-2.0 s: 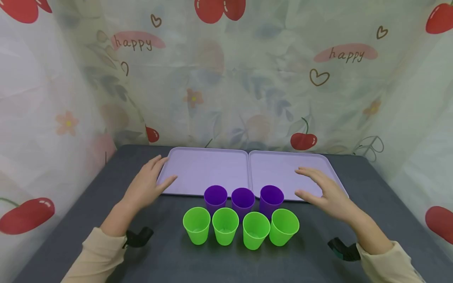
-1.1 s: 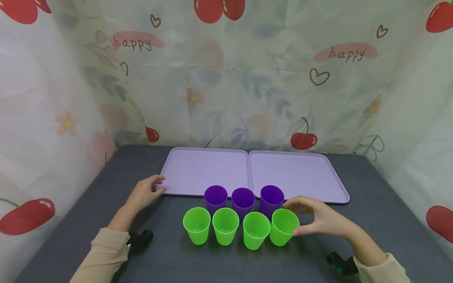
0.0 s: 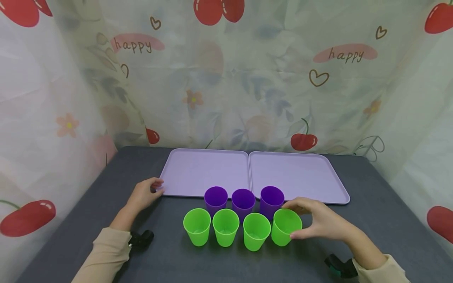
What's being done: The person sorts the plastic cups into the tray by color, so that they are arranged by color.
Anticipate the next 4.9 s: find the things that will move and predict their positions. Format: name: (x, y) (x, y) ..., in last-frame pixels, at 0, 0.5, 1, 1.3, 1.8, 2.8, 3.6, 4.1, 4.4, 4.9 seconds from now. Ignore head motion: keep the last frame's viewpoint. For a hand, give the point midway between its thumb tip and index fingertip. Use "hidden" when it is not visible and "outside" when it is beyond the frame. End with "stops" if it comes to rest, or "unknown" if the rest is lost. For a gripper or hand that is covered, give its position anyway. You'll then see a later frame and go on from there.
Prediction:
green plastic cup: (286, 226) (291, 214) (289, 198) (282, 185) (261, 170) (218, 162) (187, 169) (179, 173) (177, 177) (177, 179)
right hand: (284, 220) (290, 208) (289, 192) (283, 180) (262, 164) (218, 156) (187, 163) (180, 167) (178, 170) (178, 172)

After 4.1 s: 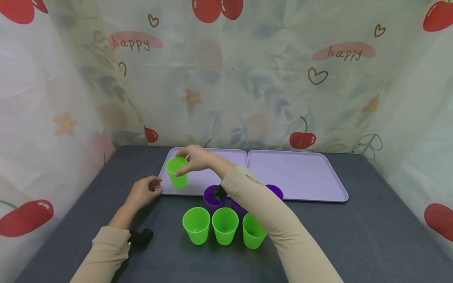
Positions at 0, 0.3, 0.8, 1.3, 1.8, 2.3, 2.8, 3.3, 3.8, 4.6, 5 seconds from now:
green plastic cup: (254, 232) (254, 232) (254, 232) (254, 232) (254, 232) (254, 232) (254, 232) (254, 232) (255, 230) (256, 227) (260, 217)
right hand: (178, 166) (176, 169) (177, 171) (177, 164) (200, 162) (238, 177) (256, 198) (256, 215) (255, 221) (256, 218) (261, 209)

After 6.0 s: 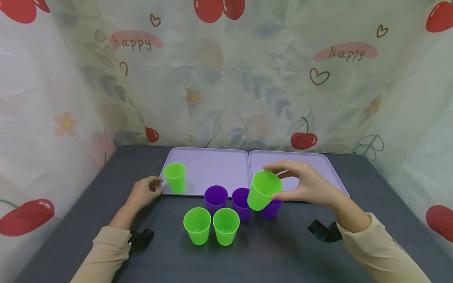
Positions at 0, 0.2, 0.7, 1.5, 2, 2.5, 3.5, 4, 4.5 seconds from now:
green plastic cup: (264, 190) (262, 183) (253, 173) (238, 166) (227, 163) (217, 164) (203, 167) (198, 173) (197, 178)
right hand: (267, 183) (265, 176) (255, 166) (238, 158) (228, 155) (218, 155) (203, 159) (198, 164) (197, 169)

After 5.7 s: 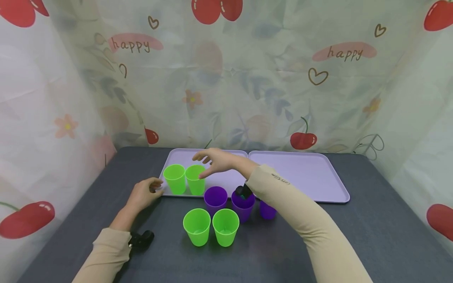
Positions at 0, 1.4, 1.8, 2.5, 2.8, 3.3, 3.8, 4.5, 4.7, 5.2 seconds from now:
green plastic cup: (226, 227) (226, 227) (226, 227) (226, 227) (226, 227) (226, 227) (226, 227) (230, 224) (233, 221) (241, 209)
right hand: (198, 168) (239, 187) (243, 196) (238, 214) (234, 217) (229, 219) (226, 219) (231, 215) (234, 212) (243, 199)

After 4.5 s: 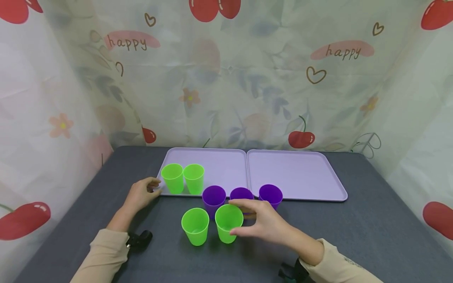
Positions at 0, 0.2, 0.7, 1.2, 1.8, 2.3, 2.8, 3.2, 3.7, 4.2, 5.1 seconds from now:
green plastic cup: (229, 223) (231, 221) (240, 208) (246, 191) (248, 175) (244, 168) (239, 164) (234, 165) (226, 166) (220, 166) (216, 174)
right hand: (229, 215) (232, 212) (242, 199) (249, 182) (250, 167) (246, 159) (241, 156) (235, 155) (227, 155) (221, 155) (216, 166)

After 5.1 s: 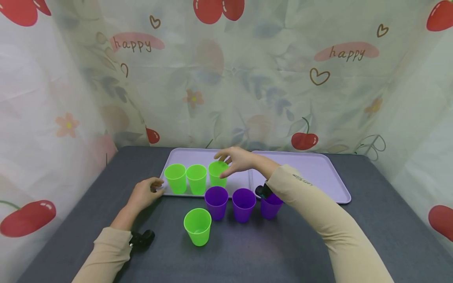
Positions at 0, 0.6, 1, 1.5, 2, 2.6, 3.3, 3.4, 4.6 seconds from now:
right hand: (218, 167) (217, 171) (216, 168) (218, 154) (225, 168) (224, 192) (212, 213) (211, 215) (200, 220)

